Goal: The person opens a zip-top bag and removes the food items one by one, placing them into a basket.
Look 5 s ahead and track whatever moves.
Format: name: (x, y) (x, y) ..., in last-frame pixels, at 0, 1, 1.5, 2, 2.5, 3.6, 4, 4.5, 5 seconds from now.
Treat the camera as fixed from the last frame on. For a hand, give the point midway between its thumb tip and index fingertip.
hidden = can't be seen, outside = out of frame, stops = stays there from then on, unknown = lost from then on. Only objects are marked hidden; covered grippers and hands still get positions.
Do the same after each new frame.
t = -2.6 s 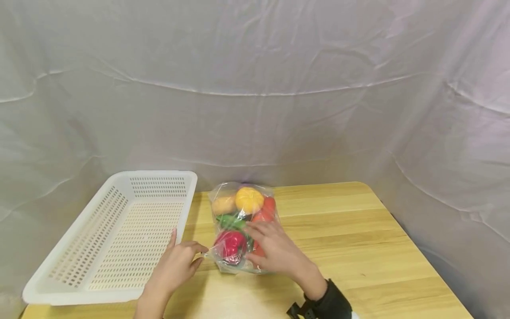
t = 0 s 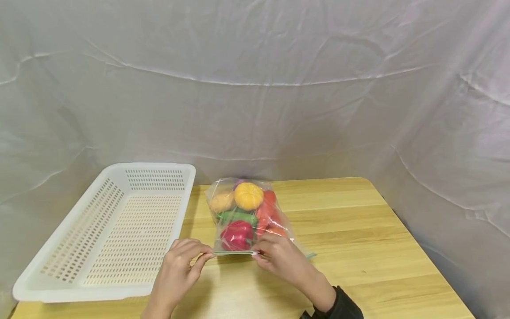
clear zip-top bag: (248, 220) (247, 218) (246, 218) (246, 219) (244, 222) (244, 226) stops
small orange pumpkin: (274, 236) (274, 236) (274, 236) (274, 236) (274, 236) (255, 249) (243, 259) (215, 255) (171, 244)
left hand: (211, 255) (197, 254) (193, 254) (190, 254) (250, 260) (259, 254) (247, 265) (219, 261) (177, 247)
right hand: (250, 255) (281, 248) (300, 244) (306, 246) (291, 256) (279, 256) stops

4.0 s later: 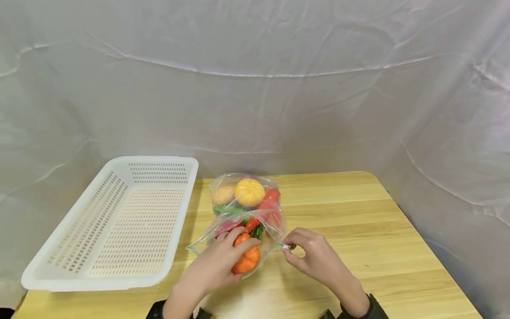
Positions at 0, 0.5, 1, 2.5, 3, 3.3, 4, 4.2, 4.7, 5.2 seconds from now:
small orange pumpkin: (244, 253) (216, 250) (173, 238) (117, 228) stops
left hand: (248, 259) (221, 255) (179, 241) (173, 236) (235, 251) (253, 249) (261, 234) (266, 230) (270, 226) (267, 225)

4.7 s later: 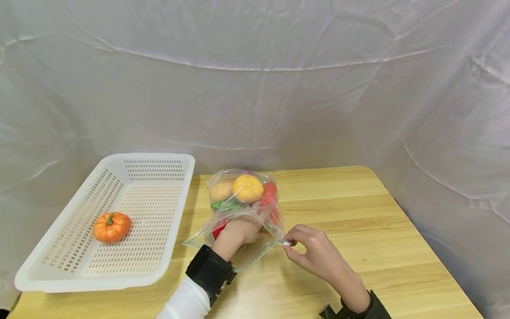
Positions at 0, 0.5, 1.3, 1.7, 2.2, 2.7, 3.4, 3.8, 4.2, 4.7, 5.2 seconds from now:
long red-orange chili pepper: (265, 201) (263, 203) (254, 222) (243, 230) (215, 252) (179, 250) (144, 252) (122, 249) (126, 246) (119, 245) (134, 250)
left hand: (268, 223) (265, 221) (242, 243) (233, 250) (204, 252) (160, 254) (116, 257) (88, 255) (97, 246) (89, 247) (120, 249)

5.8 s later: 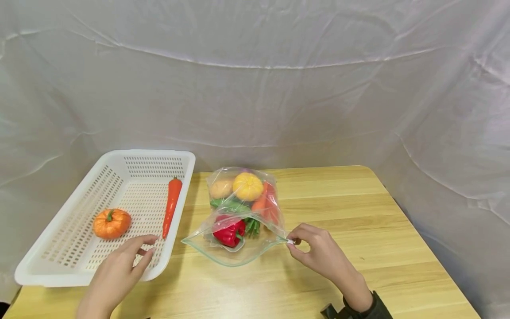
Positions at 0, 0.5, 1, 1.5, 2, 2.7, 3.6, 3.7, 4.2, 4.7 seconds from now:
red bell pepper: (229, 230) (229, 230) (229, 230) (236, 229) (241, 233) (243, 251) (209, 255) (198, 253) (161, 241) (150, 236)
left hand: (155, 245) (231, 248) (239, 228) (239, 231) (242, 238) (248, 258) (214, 262) (205, 257) (168, 243) (154, 237)

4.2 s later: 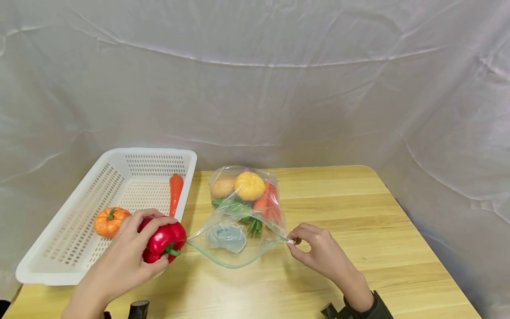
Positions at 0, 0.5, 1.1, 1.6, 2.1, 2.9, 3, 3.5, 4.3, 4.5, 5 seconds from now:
red bell pepper: (163, 240) (152, 236) (150, 245) (144, 201) stops
yellow pumpkin: (249, 186) (249, 186) (249, 186) (249, 186) (249, 186) (249, 186) (249, 186) (249, 186) (260, 185) (260, 187) (259, 194)
left hand: (170, 242) (156, 237) (155, 236) (185, 235) (243, 252) (255, 224) (257, 218) (258, 195) (259, 189) (259, 192) (258, 196)

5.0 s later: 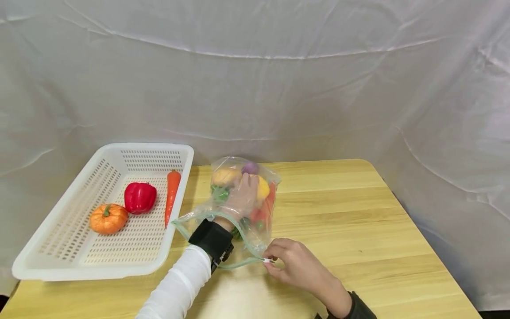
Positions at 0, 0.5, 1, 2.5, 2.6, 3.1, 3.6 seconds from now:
yellow pumpkin: (256, 189) (253, 197) (251, 207) (157, 233) (149, 227) (148, 224) (108, 242)
left hand: (255, 191) (255, 197) (262, 206) (168, 242) (160, 234) (153, 222) (178, 222)

